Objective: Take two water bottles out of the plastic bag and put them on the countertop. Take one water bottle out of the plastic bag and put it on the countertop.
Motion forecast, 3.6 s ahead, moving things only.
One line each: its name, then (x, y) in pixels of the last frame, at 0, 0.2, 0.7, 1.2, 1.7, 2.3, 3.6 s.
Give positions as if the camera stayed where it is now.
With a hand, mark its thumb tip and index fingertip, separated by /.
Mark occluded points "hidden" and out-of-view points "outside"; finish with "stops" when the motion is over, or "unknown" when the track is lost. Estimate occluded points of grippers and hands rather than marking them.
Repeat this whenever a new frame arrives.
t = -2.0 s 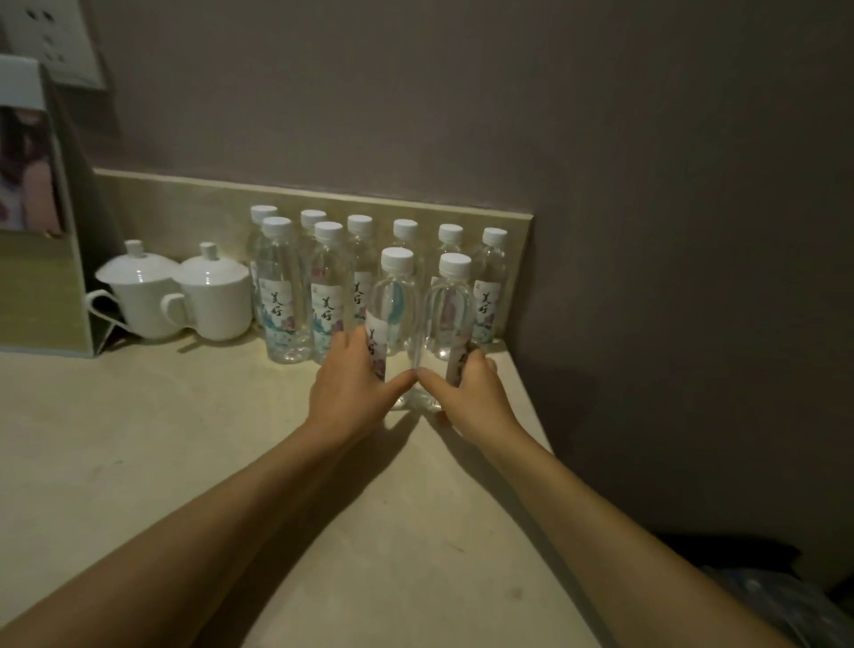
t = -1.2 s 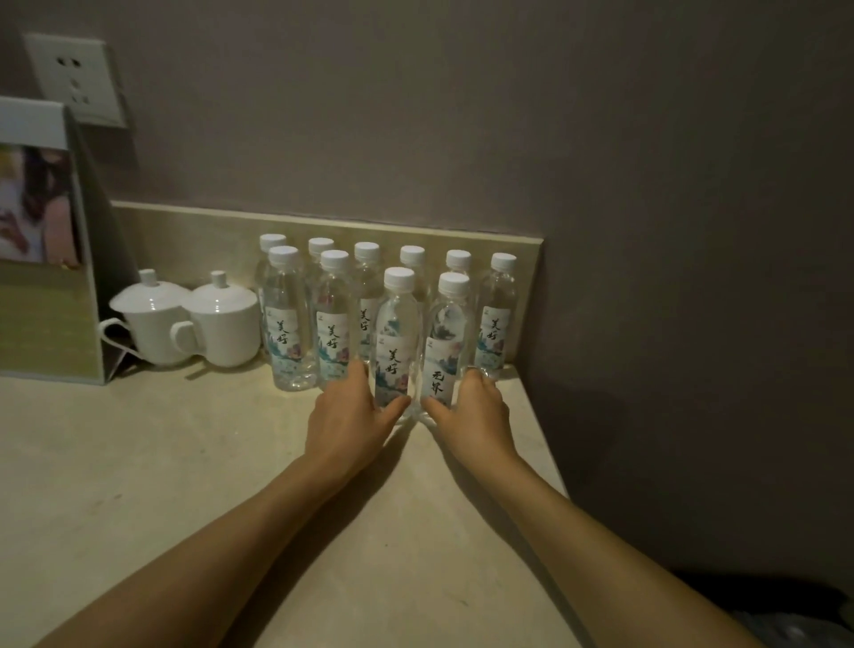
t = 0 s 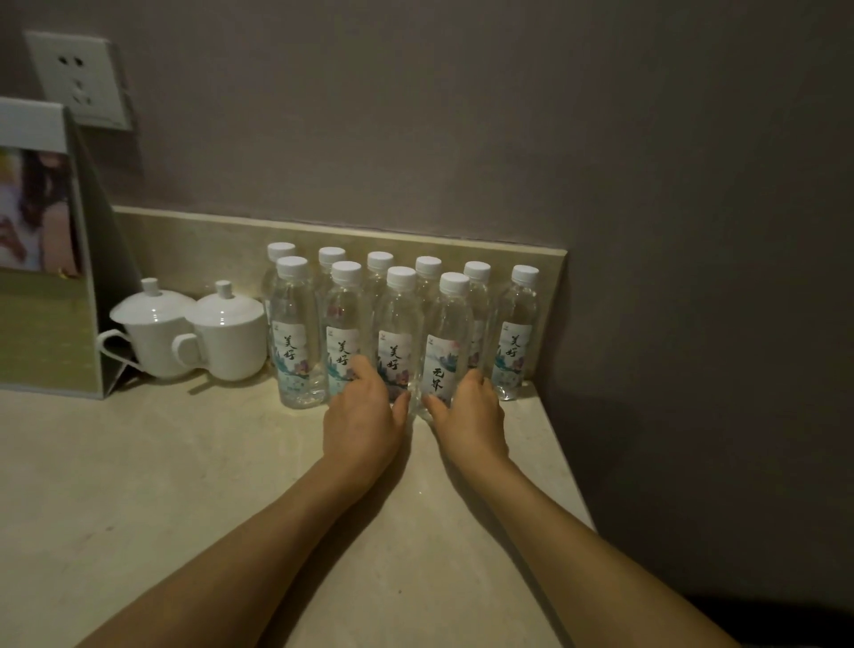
left hand: (408, 387)/(375, 371) (409, 387)/(373, 367) (410, 388)/(377, 369) (411, 388)/(377, 369) (412, 390)/(385, 372) (505, 398)/(497, 384) outside
right hand: (428, 390)/(464, 371) (428, 386)/(466, 368) (429, 389)/(462, 374) (432, 389)/(463, 374) (421, 392)/(448, 388) (496, 361)/(502, 356) outside

